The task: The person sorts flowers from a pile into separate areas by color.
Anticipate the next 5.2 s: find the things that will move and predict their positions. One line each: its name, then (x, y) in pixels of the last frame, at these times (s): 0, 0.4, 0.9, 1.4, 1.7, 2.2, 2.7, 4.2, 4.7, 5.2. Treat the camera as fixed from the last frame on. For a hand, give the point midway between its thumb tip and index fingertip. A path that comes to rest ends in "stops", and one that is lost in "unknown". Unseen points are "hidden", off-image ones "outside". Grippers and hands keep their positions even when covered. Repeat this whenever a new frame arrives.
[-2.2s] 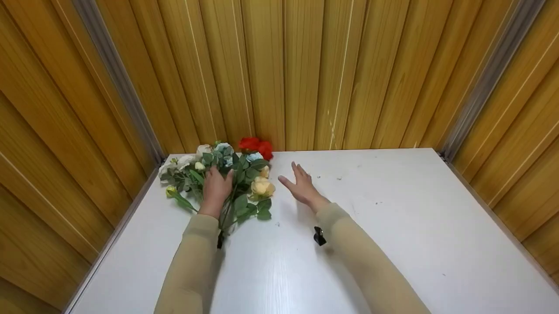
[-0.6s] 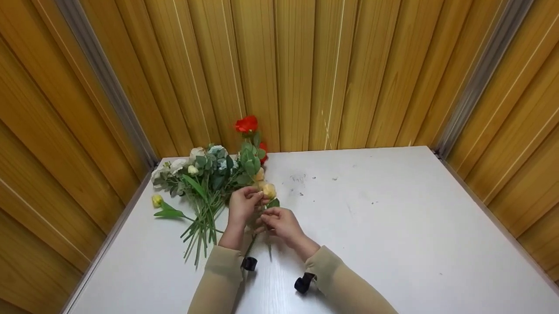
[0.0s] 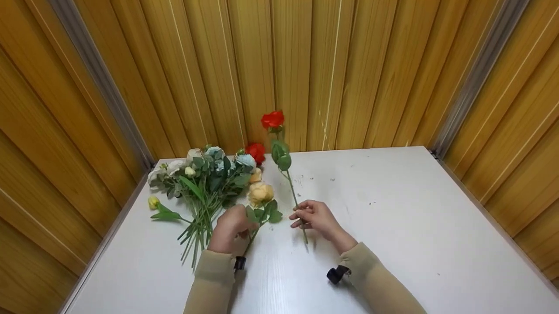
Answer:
red rose: (282, 159) (328, 140) (381, 143) (414, 165) (406, 172) (412, 175) stops
peach rose: (260, 215) (260, 216) (260, 216) (259, 211) (262, 209) (264, 203) (261, 178) (277, 167) (285, 164) (323, 148)
left hand: (261, 229) (255, 248) (253, 247) (253, 242) (255, 242) (261, 232) (265, 210) (294, 196) (284, 195) (215, 196)
right hand: (299, 214) (341, 194) (391, 194) (429, 210) (437, 213) (445, 216) (448, 207) (293, 220) (304, 214) (336, 196)

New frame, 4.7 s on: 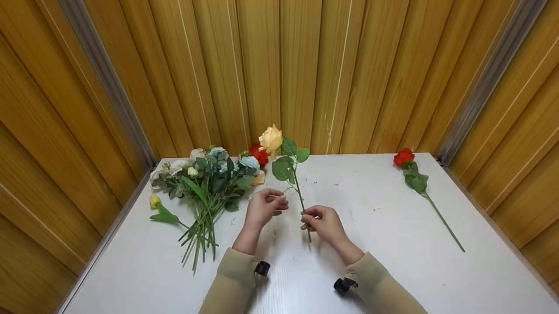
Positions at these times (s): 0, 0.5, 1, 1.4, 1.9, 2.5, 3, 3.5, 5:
peach rose: (291, 167) (330, 152) (371, 150) (382, 171) (382, 181) stops
yellow tulip: (169, 218) (169, 218) (169, 218) (168, 216) (175, 211) (171, 203) (174, 192) (193, 183) (289, 187)
left hand: (288, 199) (218, 198) (182, 224) (187, 226) (188, 221) (184, 216) (188, 207) (205, 196) (296, 202)
right hand: (307, 219) (340, 201) (376, 197) (393, 209) (397, 216) (400, 219) (400, 218) (392, 205) (296, 227)

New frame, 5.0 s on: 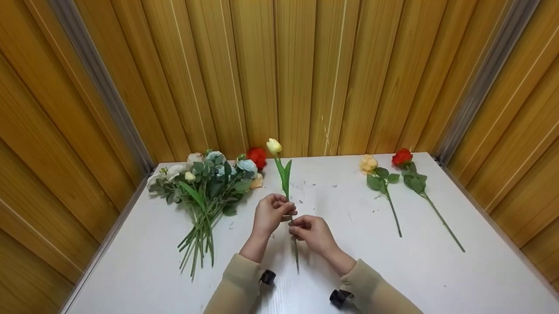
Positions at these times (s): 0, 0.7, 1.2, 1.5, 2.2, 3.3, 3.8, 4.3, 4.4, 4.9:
yellow tulip: (286, 190) (331, 179) (353, 188) stops
white tulip: (199, 200) (199, 200) (199, 200) (201, 201) (207, 195) (234, 183) (270, 184) (287, 189) (286, 189) (306, 180)
left hand: (295, 205) (223, 205) (206, 215) (209, 218) (220, 208) (246, 198) (281, 202) (298, 206) (299, 206) (266, 198)
right hand: (295, 230) (337, 210) (360, 214) (362, 216) (362, 217) (347, 208) (309, 221) (295, 230) (296, 230) (313, 217)

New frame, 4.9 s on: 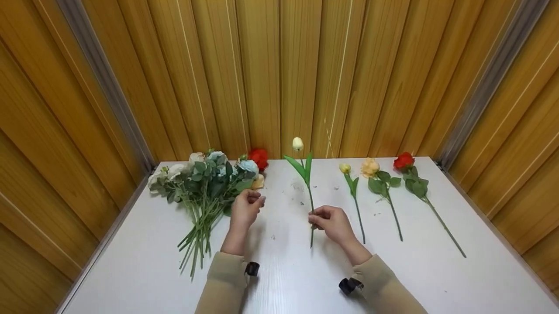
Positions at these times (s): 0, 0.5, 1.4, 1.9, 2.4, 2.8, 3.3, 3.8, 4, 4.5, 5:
white tulip: (307, 181) (339, 178) (357, 195) (359, 197) (355, 196) stops
light blue flower spray: (231, 186) (231, 186) (231, 186) (230, 186) (229, 186) (229, 186) (230, 179) (240, 165) (249, 163) (279, 170) (285, 174)
left hand: (267, 199) (215, 199) (211, 218) (211, 220) (220, 219) (221, 217) (225, 206) (245, 194) (257, 192) (285, 200) (292, 202)
right hand: (314, 219) (344, 211) (359, 214) (363, 217) (358, 217) (358, 216) (359, 206) (341, 209) (324, 216) (291, 233) (294, 236)

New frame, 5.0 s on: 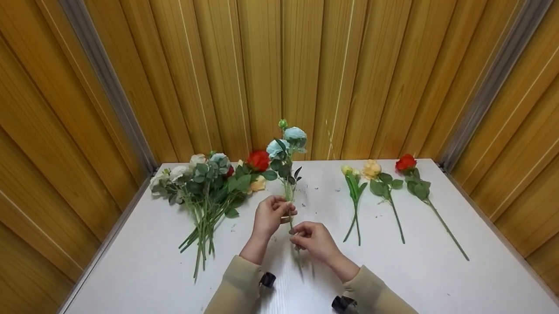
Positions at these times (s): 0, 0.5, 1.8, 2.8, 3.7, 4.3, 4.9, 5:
light blue flower spray: (286, 175) (306, 179) (315, 190) stops
light blue flower spray: (211, 185) (211, 185) (210, 184) (208, 183) (239, 163) (278, 166) (293, 172) (298, 172)
left hand: (294, 204) (244, 196) (206, 221) (220, 211) (248, 195) (286, 201) (299, 207) (296, 205)
right hand: (295, 238) (313, 231) (324, 237) (325, 238) (318, 232) (294, 232) (298, 235) (301, 233)

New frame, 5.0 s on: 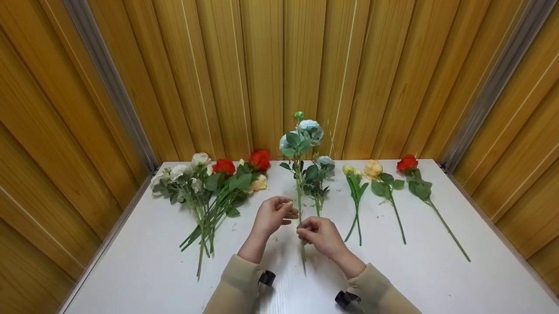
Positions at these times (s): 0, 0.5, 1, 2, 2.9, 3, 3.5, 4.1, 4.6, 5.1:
light blue flower spray: (300, 172) (318, 179) (315, 182) (318, 183) (325, 182) stops
red rose: (242, 181) (242, 181) (242, 181) (205, 178) (206, 174) (206, 174) (205, 167) (208, 145) (250, 143) (281, 150)
left hand: (297, 206) (254, 197) (219, 215) (195, 231) (199, 218) (200, 217) (201, 213) (225, 200) (275, 200) (305, 211)
right hand: (302, 233) (323, 229) (327, 235) (329, 234) (332, 233) (332, 233) (333, 229) (325, 223) (303, 230) (301, 229)

